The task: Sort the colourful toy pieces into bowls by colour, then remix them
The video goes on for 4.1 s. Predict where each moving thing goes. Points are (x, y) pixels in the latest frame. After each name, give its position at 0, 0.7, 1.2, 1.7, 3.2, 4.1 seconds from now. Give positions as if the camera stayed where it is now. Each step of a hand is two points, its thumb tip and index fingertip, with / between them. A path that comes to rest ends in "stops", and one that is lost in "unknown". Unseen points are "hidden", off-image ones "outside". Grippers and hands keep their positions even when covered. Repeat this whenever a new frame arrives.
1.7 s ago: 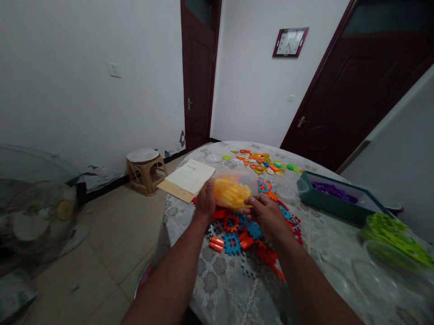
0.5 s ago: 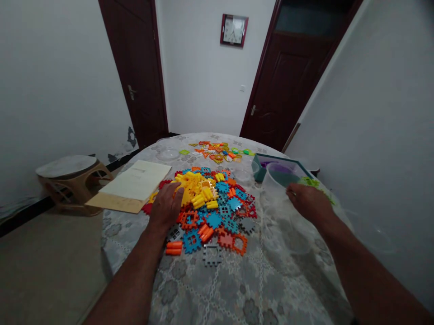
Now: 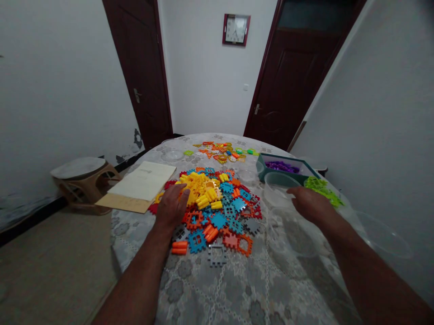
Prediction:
bunch of yellow toy pieces: (199, 190) (207, 185) (212, 181) (213, 189) (212, 187) (209, 194)
pile of mixed colourful toy pieces: (216, 214) (219, 208) (219, 204) (216, 205) (219, 201) (217, 210)
left hand: (187, 190)/(189, 186) (216, 197)/(210, 187) (232, 192)/(225, 181) (214, 216)/(214, 204) (229, 213)/(230, 203) (198, 200)/(197, 193)
right hand: (297, 199)/(288, 195) (220, 239)/(217, 221) (219, 238)/(217, 220) (225, 230)/(221, 218) (232, 228)/(228, 222) (227, 234)/(224, 221)

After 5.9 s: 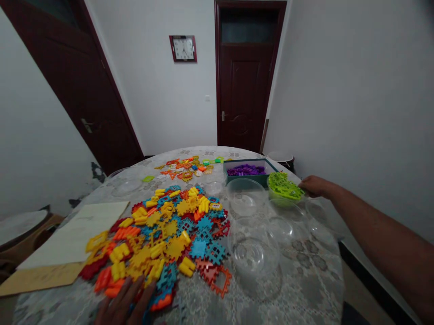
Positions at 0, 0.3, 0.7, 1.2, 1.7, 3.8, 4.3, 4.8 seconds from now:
small clear plastic bowl: hidden (288, 184) (256, 176) (185, 202) (162, 200) (280, 193) (276, 195) (276, 195)
bunch of lime green toy pieces: hidden (288, 179) (254, 173) (186, 207) (164, 237) stops

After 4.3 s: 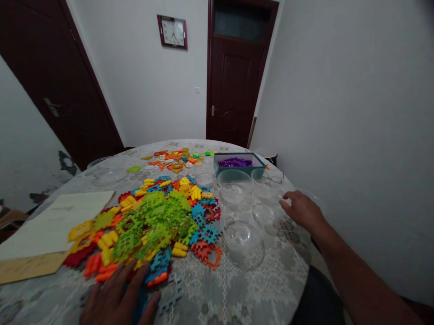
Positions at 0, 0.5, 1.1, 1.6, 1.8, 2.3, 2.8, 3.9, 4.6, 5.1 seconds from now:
bunch of lime green toy pieces: (157, 220) (157, 220) (157, 220) (175, 214) (175, 213) (181, 215) (184, 213) (172, 218) (160, 216) (160, 216)
pile of mixed colourful toy pieces: (156, 227) (156, 227) (156, 227) (168, 235) (168, 233) (170, 229) (169, 231) (170, 229) (171, 229) (163, 228)
right hand: (282, 200)/(284, 199) (282, 198)/(283, 194) (176, 300)/(162, 288) (172, 289)/(154, 277) (174, 283)/(156, 272) (173, 281)/(159, 269) (172, 283)/(162, 271) (181, 277)/(166, 272) (174, 296)/(162, 278) (171, 301)/(157, 282)

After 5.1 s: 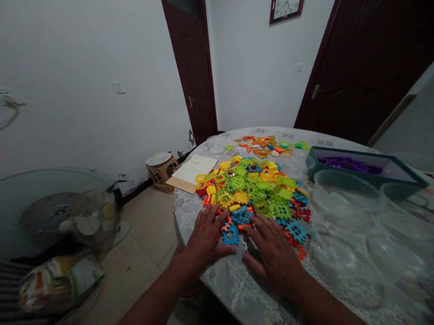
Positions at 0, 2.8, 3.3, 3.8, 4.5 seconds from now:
teal cardboard box: (361, 170) (389, 140) (341, 160) (242, 205) (238, 191)
bunch of purple toy pieces: (350, 164) (369, 133) (326, 136) hidden hidden
right hand: (251, 250)/(243, 230) (399, 153)/(401, 151) (344, 162)/(350, 164) (243, 200)/(253, 202) (233, 173)/(248, 180)

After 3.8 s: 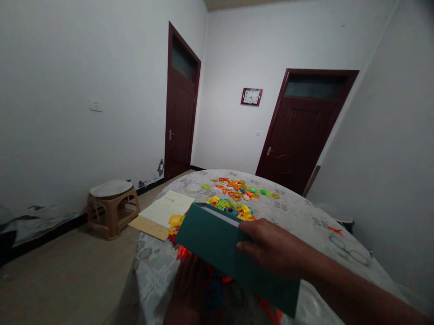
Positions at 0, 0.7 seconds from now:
teal cardboard box: (236, 253) (229, 237)
right hand: (241, 247)/(248, 249) (228, 219)/(241, 226)

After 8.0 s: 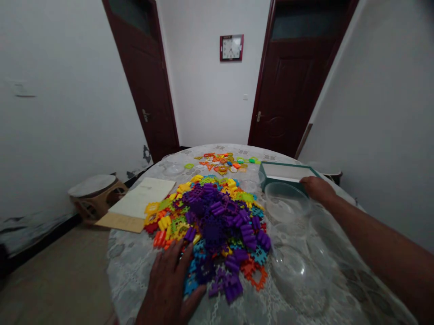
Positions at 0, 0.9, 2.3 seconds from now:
left hand: (196, 281)/(193, 248) (207, 243)/(206, 219) (205, 232)/(201, 219)

